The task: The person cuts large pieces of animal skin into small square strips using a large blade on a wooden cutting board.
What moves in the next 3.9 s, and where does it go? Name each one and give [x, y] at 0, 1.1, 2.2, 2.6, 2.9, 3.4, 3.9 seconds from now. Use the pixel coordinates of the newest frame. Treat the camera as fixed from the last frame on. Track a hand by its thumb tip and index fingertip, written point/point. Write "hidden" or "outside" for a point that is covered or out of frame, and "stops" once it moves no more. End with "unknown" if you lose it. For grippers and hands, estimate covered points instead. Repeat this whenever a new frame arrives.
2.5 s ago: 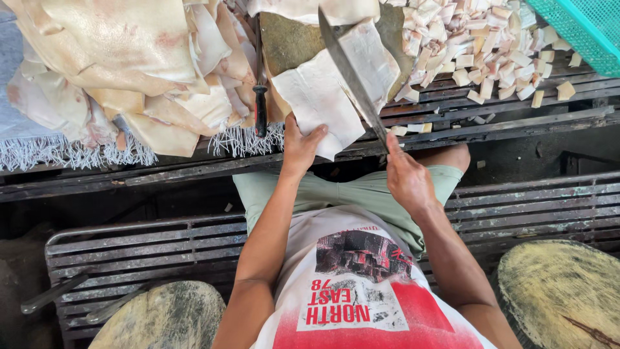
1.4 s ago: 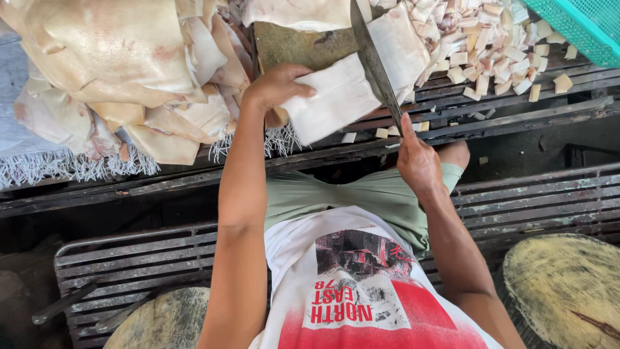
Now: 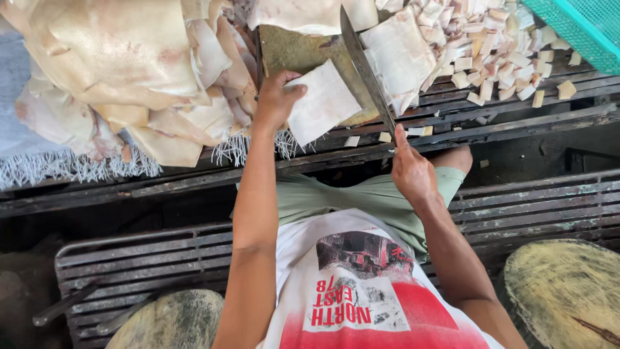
large machete with wooden handle: [372, 81] [357, 78] [367, 84] [350, 73] [360, 60] [390, 60] [347, 79]
long white piece of skin: [320, 101] [325, 92] [339, 90] [339, 101] [332, 86] [326, 86] [339, 95]
left hand: [304, 88]/[298, 79] [305, 78]/[298, 64] [316, 81]/[306, 69] [325, 87]/[322, 78] [312, 72]/[305, 67] [277, 79]/[273, 76] [332, 92]/[304, 67]
right hand: [399, 156]/[401, 125] [395, 154]/[394, 123] [395, 145]/[395, 114] [385, 140]/[384, 109] [382, 134]/[388, 103] [409, 136]/[418, 111] [385, 144]/[384, 115]

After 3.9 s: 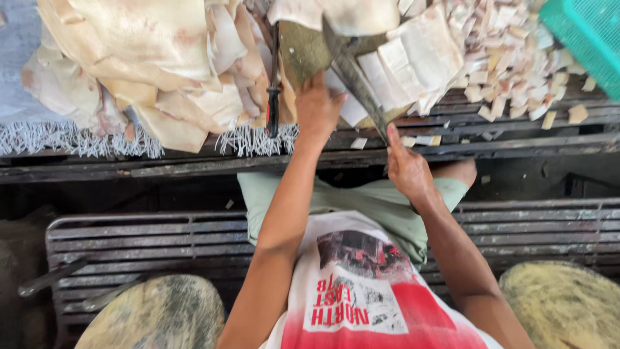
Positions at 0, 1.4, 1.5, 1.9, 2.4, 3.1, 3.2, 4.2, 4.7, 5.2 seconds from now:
large machete with wooden handle: [358, 83] [399, 36] [395, 19] outside outside [357, 4] [404, 9] [420, 48] [396, 81] [369, 59]
long white piece of skin: [349, 99] [350, 66] [350, 66] [350, 66] [350, 66] hidden hidden hidden hidden hidden
large pinkish skin sheet: [334, 14] outside outside outside outside [232, 20] [245, 34] stops
folded pale piece of skin: [431, 50] [431, 50] [431, 50] [431, 50] [431, 50] [431, 50] [431, 50] outside [369, 44] [338, 84]
left hand: [342, 95]/[318, 68] [323, 7]/outside outside/[277, 3] outside outside [289, 19]/[289, 4] [355, 17]/outside outside [336, 29]/[325, 30] [315, 75]/[305, 69]
right hand: [390, 151]/[392, 121] [394, 98]/[413, 60] [387, 84]/[408, 43] [370, 52]/[391, 7] [245, 45]/outside [357, 54]/[375, 11] [395, 60]/[421, 20] [424, 129]/[438, 98] [412, 132]/[417, 102] [394, 145]/[402, 111]

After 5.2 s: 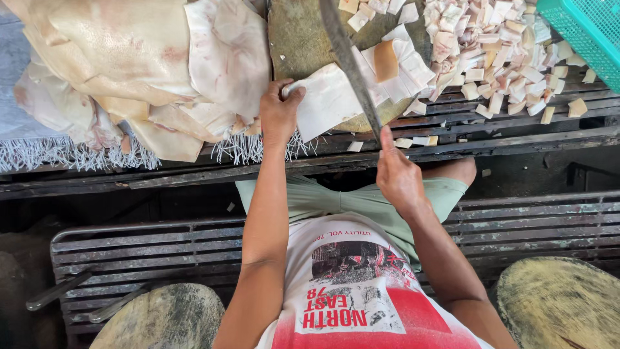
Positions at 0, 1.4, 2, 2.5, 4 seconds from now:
large machete with wooden handle: [355, 76] [340, 90] [346, 87] [361, 79] [353, 72]
folded pale piece of skin: [325, 99] [330, 105] [335, 103] [333, 101] [343, 98]
left hand: [303, 90]/[293, 84] [317, 99]/[302, 83] [316, 104]/[309, 92] [318, 86]/[309, 75] [332, 83]/[323, 68]
right hand: [382, 159]/[389, 127] [375, 160]/[373, 128] [382, 161]/[382, 133] [382, 152]/[388, 122] [377, 149]/[385, 117]

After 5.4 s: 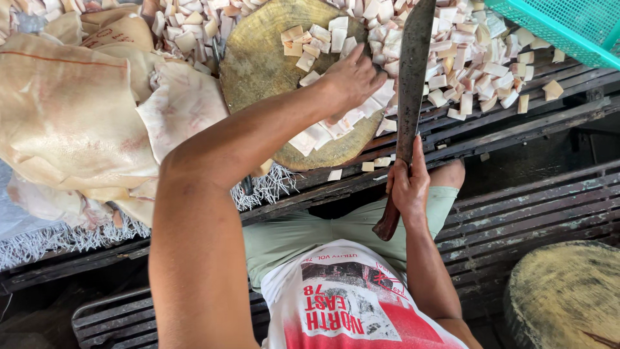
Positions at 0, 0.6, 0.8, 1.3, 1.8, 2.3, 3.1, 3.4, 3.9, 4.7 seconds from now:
large machete with wooden handle: [411, 92] [417, 95] [406, 97] [373, 93] [374, 94] [318, 86] [404, 90] [376, 106] [378, 115] [378, 106]
stack of skin strips: [376, 92] [356, 100] [318, 80] [236, 78] stops
white skin strip: hidden hidden [322, 127] [322, 127] [316, 143] [284, 86] [344, 112] [348, 145] [347, 147] [344, 141]
left hand: [328, 127]/[384, 75] [319, 112]/[352, 84] [290, 85]/[315, 63] [313, 152]/[327, 80] [297, 136]/[305, 129] [289, 98]/[267, 59] [332, 95]/[323, 94] [342, 153]/[332, 137] [334, 163]/[330, 140] [341, 153]/[337, 133]
right hand: [400, 162]/[421, 136] [403, 164]/[424, 139] [395, 166]/[415, 139] [378, 167]/[393, 138] [378, 166]/[393, 137] [363, 147]/[357, 118] [408, 166]/[424, 132] [397, 183]/[405, 153] [406, 192]/[412, 169] [403, 186]/[409, 163]

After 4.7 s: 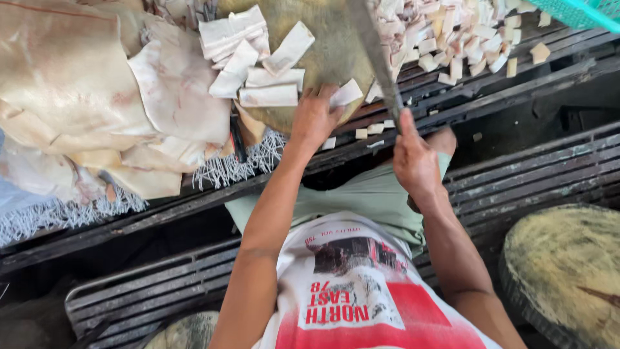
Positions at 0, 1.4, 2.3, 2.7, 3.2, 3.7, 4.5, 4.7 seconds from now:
large machete with wooden handle: [378, 60] [367, 71] [398, 57] [381, 58] [352, 77] [386, 65] [366, 77] [455, 71]
white skin strip: [268, 96] [268, 96] [288, 94] [351, 85] [347, 96] [356, 97] [344, 110] [345, 106]
left hand: [340, 114]/[336, 94] [344, 116]/[336, 97] [289, 111]/[278, 88] [354, 102]/[348, 77] [337, 117]/[334, 90] [347, 118]/[340, 90] [347, 121]/[335, 98] [342, 125]/[325, 99]
right hand: [402, 144]/[408, 117] [389, 159]/[393, 128] [412, 137]/[422, 108] [401, 139]/[409, 108] [395, 158]/[393, 127] [399, 155]/[405, 124] [402, 164]/[406, 134] [422, 165]/[440, 146]

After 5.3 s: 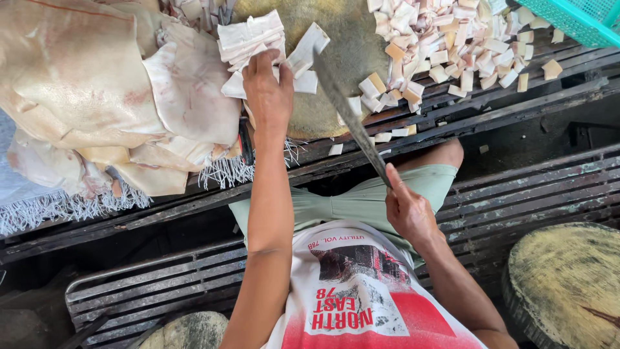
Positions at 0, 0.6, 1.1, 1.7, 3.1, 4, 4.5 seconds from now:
large machete with wooden handle: [351, 118] [409, 74] [388, 75] [362, 83] [471, 77] [371, 79] [382, 74]
white skin strip: [306, 50] [327, 55] [359, 96] [350, 111] [355, 107] [355, 102] hidden
white skin strip: [300, 82] [300, 82] [300, 82] [300, 82] [300, 82] [306, 79] [339, 110]
left hand: [284, 68]/[276, 55] [321, 73]/[314, 48] [351, 115]/[350, 94] [336, 132]/[331, 109] [352, 126]/[344, 108] [305, 102]/[296, 65] [335, 124]/[328, 104]
right hand: [391, 194]/[393, 164] [415, 149]/[429, 121] [408, 157]/[419, 128] [399, 159]/[399, 130] [436, 162]/[460, 139] [398, 167]/[405, 134] [403, 156]/[409, 125]

